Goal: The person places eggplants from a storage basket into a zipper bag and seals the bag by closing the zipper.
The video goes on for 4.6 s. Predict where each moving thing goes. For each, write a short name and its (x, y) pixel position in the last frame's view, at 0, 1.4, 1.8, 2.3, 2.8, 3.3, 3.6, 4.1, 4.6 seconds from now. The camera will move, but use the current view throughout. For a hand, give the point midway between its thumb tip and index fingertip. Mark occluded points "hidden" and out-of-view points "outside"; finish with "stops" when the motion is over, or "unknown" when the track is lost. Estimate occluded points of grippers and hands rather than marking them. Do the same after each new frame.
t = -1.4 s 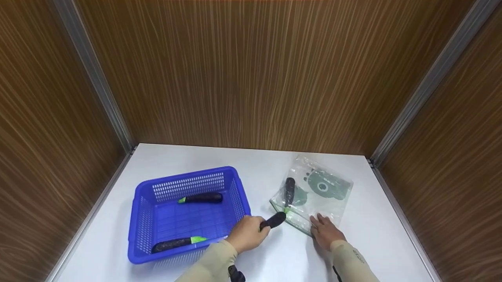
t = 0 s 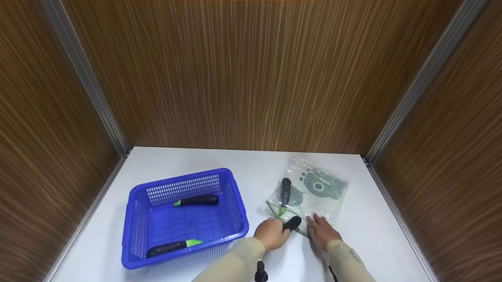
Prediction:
dark purple eggplant: (290, 225) (293, 218) (294, 216) (290, 207) (290, 204) (288, 202) stops
left hand: (289, 228) (294, 222) (294, 218) (288, 212) (288, 210) (286, 210) (286, 211) (283, 210) (287, 212)

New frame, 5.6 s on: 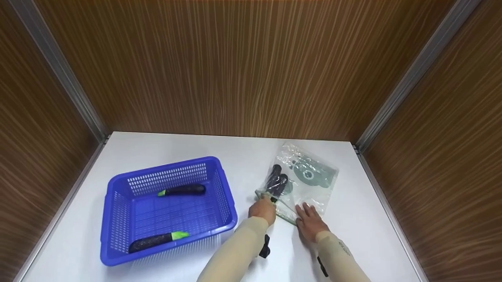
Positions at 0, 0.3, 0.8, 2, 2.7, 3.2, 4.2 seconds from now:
left hand: (275, 202) (273, 198) (282, 206) (257, 210) (192, 210) (169, 203) (174, 193)

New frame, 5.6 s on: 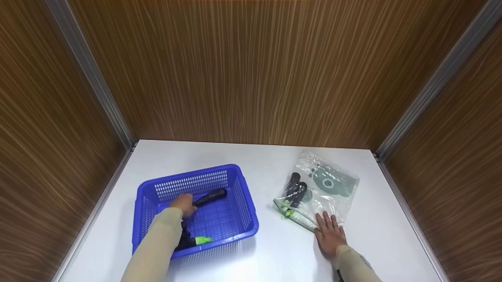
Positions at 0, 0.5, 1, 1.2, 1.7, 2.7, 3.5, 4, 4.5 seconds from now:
dark purple eggplant: (207, 198) (208, 195) (204, 196) (202, 196) (200, 199) (206, 205) (214, 198) (225, 197) (240, 200)
left hand: (199, 205) (201, 204) (198, 204) (197, 205) (197, 200) (204, 201) (211, 196) (222, 197) (235, 201)

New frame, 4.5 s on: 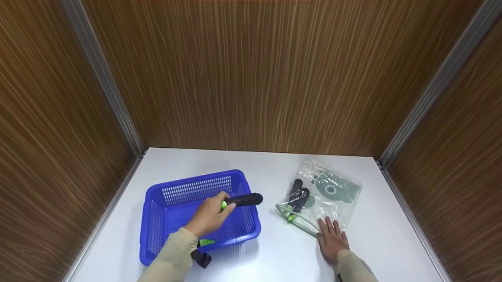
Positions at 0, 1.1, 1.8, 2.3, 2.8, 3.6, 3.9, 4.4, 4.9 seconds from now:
dark purple eggplant: (242, 201) (281, 209) (296, 225) (295, 230) (295, 230) (296, 232) (299, 229) (305, 222) (308, 213)
clear zipper bag with green bear print: (321, 198) (321, 198) (320, 199) (320, 201) (317, 206) (314, 208) (318, 211) (321, 213) (314, 214)
left hand: (238, 202) (277, 210) (293, 226) (292, 232) (292, 232) (297, 240) (299, 238) (301, 237) (302, 224)
right hand: (324, 224) (323, 224) (323, 223) (320, 223) (319, 225) (319, 226) (317, 230) (317, 231) (312, 231)

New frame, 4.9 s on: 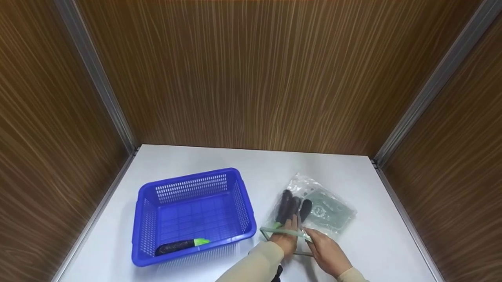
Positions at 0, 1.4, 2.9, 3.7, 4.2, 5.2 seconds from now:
dark purple eggplant: (181, 245) (181, 245) (181, 243) (208, 204) (275, 233) (306, 223)
left hand: (298, 224) (240, 202) (177, 242) (207, 212) (268, 240) (307, 226)
right hand: (308, 232) (313, 226) (316, 227) (318, 220) (320, 208) (308, 214)

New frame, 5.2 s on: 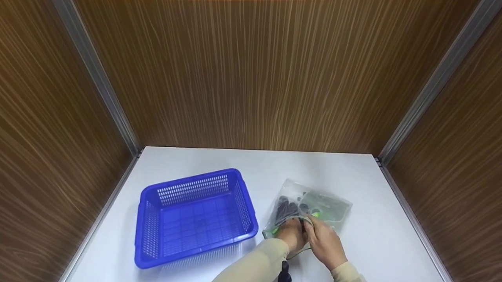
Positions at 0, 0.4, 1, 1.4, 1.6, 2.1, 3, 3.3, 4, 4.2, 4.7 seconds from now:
dark purple eggplant: (303, 211) (303, 211) (303, 211) (303, 211) (303, 211) (298, 220) hidden hidden hidden hidden hidden
clear zipper bag with green bear print: (310, 214) (309, 214) (310, 216) (315, 220) (315, 219) (309, 216) (306, 212) (298, 211) (298, 212) (303, 213) (327, 211)
left hand: (308, 227) (306, 232) (299, 234) (288, 221) (283, 224) (274, 202) (289, 205) (322, 230) (320, 231) (309, 223) (291, 218)
right hand: (308, 215) (307, 217) (316, 215) (320, 216) (320, 216) (331, 228) (334, 229) (327, 231) (326, 235) (342, 231) (378, 217)

